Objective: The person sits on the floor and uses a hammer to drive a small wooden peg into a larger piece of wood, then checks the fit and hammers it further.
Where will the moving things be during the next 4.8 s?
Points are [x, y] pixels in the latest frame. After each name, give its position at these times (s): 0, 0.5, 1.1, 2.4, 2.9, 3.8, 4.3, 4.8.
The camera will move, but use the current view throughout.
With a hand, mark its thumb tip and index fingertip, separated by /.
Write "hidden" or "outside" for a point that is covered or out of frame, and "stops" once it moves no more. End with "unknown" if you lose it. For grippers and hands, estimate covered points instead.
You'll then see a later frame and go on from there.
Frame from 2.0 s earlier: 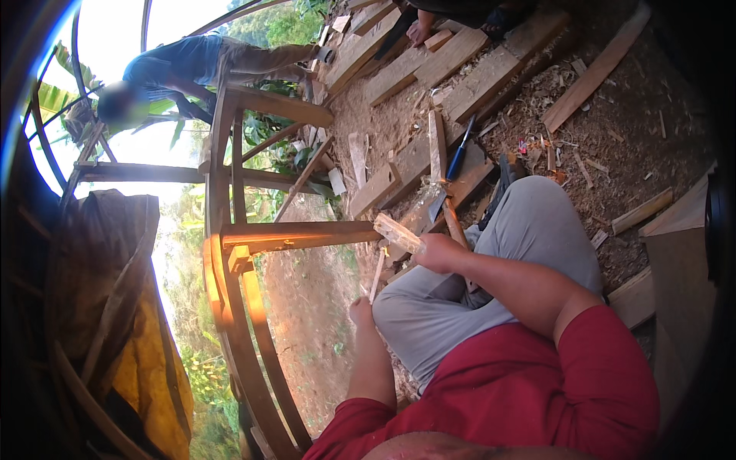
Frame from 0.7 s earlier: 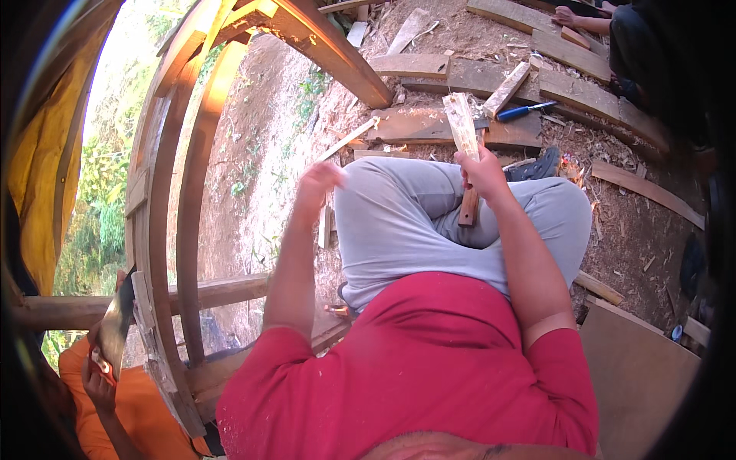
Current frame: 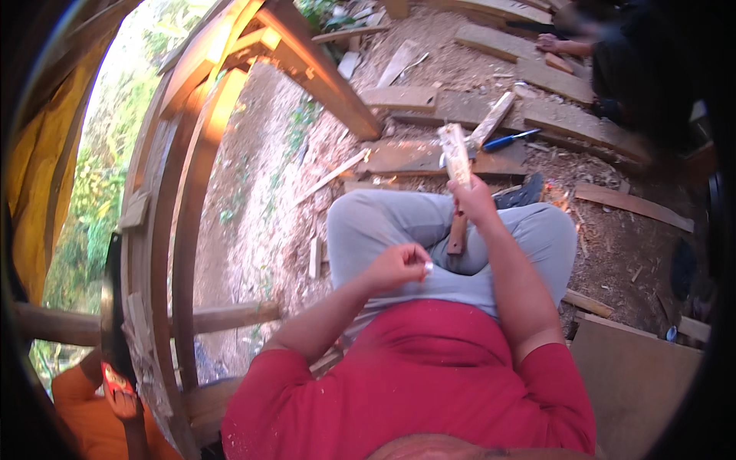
short pale wooden peg: [455, 158] [456, 155] [456, 156] [438, 159] [443, 158] [435, 167] [408, 181] [413, 185]
small white cigarette: [428, 268] [420, 246] [409, 218] hidden hidden hidden hidden hidden
left hand: [422, 265]/[423, 261] [377, 198]/[376, 202] [401, 216]/[400, 212] [197, 443]/[158, 423] unknown
right hand: [449, 182]/[453, 184] [450, 180]/[453, 181] [452, 180]/[455, 182] [434, 184]/[441, 181] [437, 184]/[443, 180] [447, 201]/[434, 206] [435, 220]/[433, 204] [444, 219]/[442, 194]

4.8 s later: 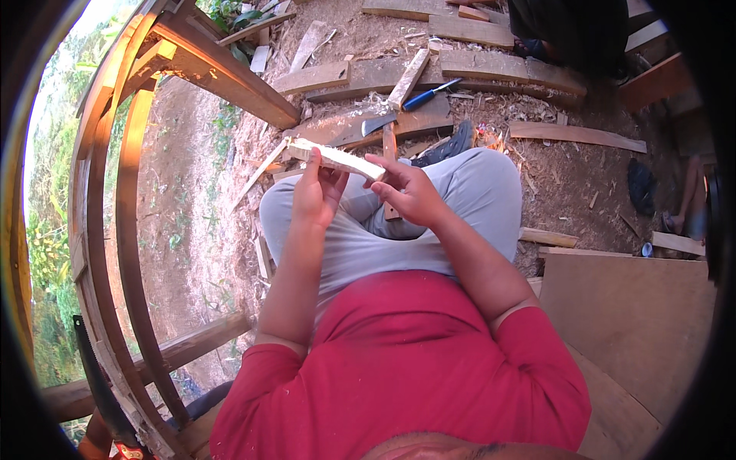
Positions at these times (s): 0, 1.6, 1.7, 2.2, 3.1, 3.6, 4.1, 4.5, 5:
short pale wooden peg: [336, 159] [327, 132] [330, 129] [337, 128] stops
wooden-handled hatchet hammer: [390, 149] [389, 156] [393, 155] [391, 148] [348, 127] [343, 127] [341, 128] [340, 126] [351, 126]
left hand: [311, 150]/[325, 151] [317, 134]/[310, 120] [317, 132]/[310, 118] [324, 125]/[320, 114] [329, 128]/[323, 123] stops
right hand: [375, 185]/[368, 161] [378, 146]/[391, 139] [380, 153]/[394, 146] [377, 159]/[383, 163] [367, 156]/[373, 131] [364, 153]/[366, 131] [361, 154]/[364, 131] [362, 151]/[365, 131] [368, 153]/[373, 127]

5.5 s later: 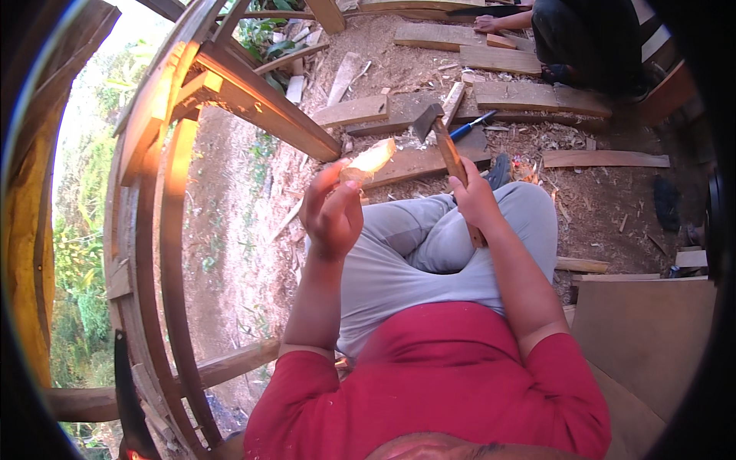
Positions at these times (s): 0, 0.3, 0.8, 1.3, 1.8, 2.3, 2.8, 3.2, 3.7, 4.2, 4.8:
short pale wooden peg: [368, 162] [374, 158] [375, 152] [387, 162] stops
wooden-handled hatchet hammer: [452, 161] [452, 158] [451, 156] [410, 155] [399, 159] [398, 158] [397, 158] [395, 156] [399, 158] [400, 154] [391, 151]
left hand: [352, 182]/[348, 180] [352, 185]/[345, 185] [354, 166]/[346, 153] [379, 156]/[374, 151] [379, 159]/[376, 153] [379, 159]/[376, 152] [379, 159]/[375, 152] [376, 154]/[375, 148] stops
right hand: [452, 180]/[460, 160] [453, 176]/[460, 157] [448, 176]/[451, 160] [420, 177]/[423, 153] [411, 181]/[413, 161] [408, 183]/[412, 159] [408, 184]/[412, 158] [406, 182]/[411, 159] [411, 183]/[416, 160] [411, 179]/[416, 160] [407, 174]/[412, 162]

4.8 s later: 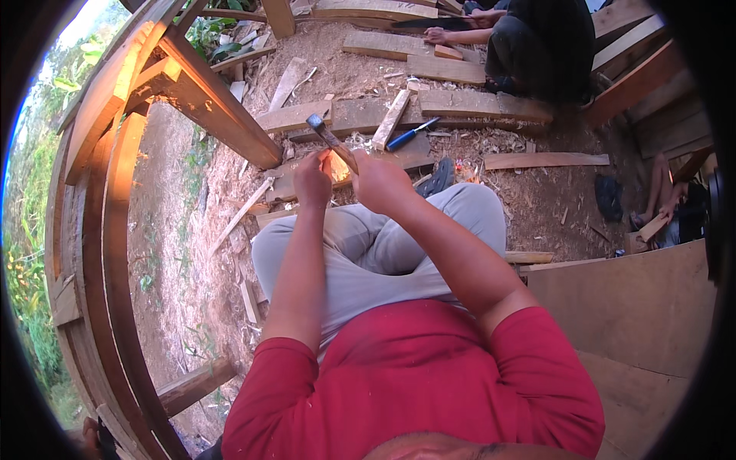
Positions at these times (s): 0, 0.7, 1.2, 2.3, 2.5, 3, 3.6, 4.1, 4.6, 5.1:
short pale wooden peg: [337, 166] [341, 166] [345, 158] [350, 150] [349, 152] [346, 146] [350, 152] [353, 151] [345, 153] [346, 151]
wooden-handled hatchet hammer: [344, 154] [354, 155] [358, 147] [368, 142] [369, 140] [362, 135] [363, 134] [371, 143] [357, 144] [360, 143]
left hand: [328, 157]/[328, 150] [336, 155]/[335, 148] [338, 152]/[339, 144] [344, 141]/[343, 135] [342, 143]/[341, 136] [340, 147]/[338, 142] [345, 141]/[344, 133] [347, 138]/[346, 133] [335, 137]/[333, 135] [337, 138]/[338, 131]
right hand: [359, 178]/[364, 166] [366, 177]/[373, 164] [368, 172]/[375, 159] [374, 162]/[380, 149] [373, 163]/[379, 151] [370, 164]/[376, 151] [370, 155]/[379, 144] [373, 162]/[382, 152] [363, 163]/[370, 153] [367, 165]/[376, 154]

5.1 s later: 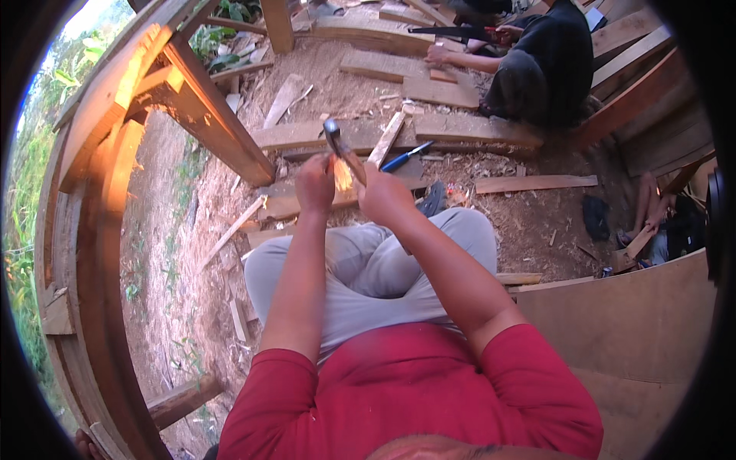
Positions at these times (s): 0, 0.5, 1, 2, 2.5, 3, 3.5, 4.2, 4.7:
wooden-handled hatchet hammer: [355, 166] [369, 164] [367, 174] [344, 165] [359, 165] [356, 166] [367, 166] [371, 175] [359, 168]
left hand: [332, 160]/[333, 152] [324, 177]/[314, 146] [328, 198]/[313, 178] [331, 167]/[321, 165] [342, 164]/[335, 160] [337, 162]/[330, 159] [346, 162]/[340, 156] [333, 161]/[325, 157] [335, 160]/[329, 156]

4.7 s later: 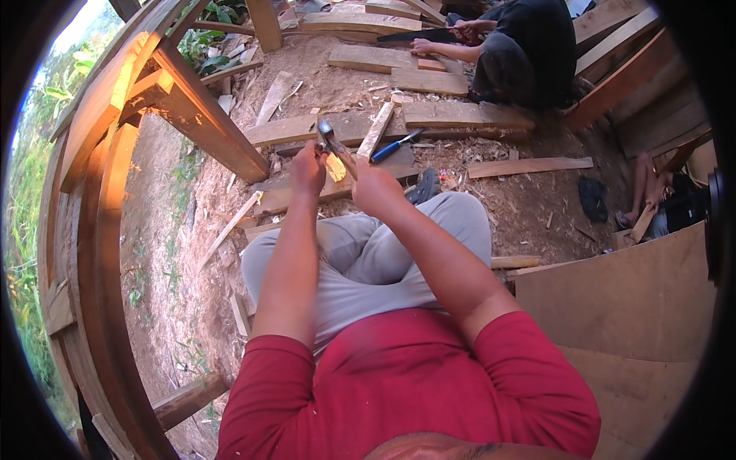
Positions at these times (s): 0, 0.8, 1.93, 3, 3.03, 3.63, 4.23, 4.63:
wooden-handled hatchet hammer: [347, 160] [349, 163] [346, 161] [362, 161] [360, 159] [355, 160] [347, 159] [357, 168]
left hand: [325, 154]/[319, 150] [327, 156]/[321, 154] [327, 156]/[320, 151] [341, 154]/[333, 153] [340, 154]/[332, 153] [337, 158]/[331, 156] [331, 159]/[325, 152] [329, 161]/[323, 153]

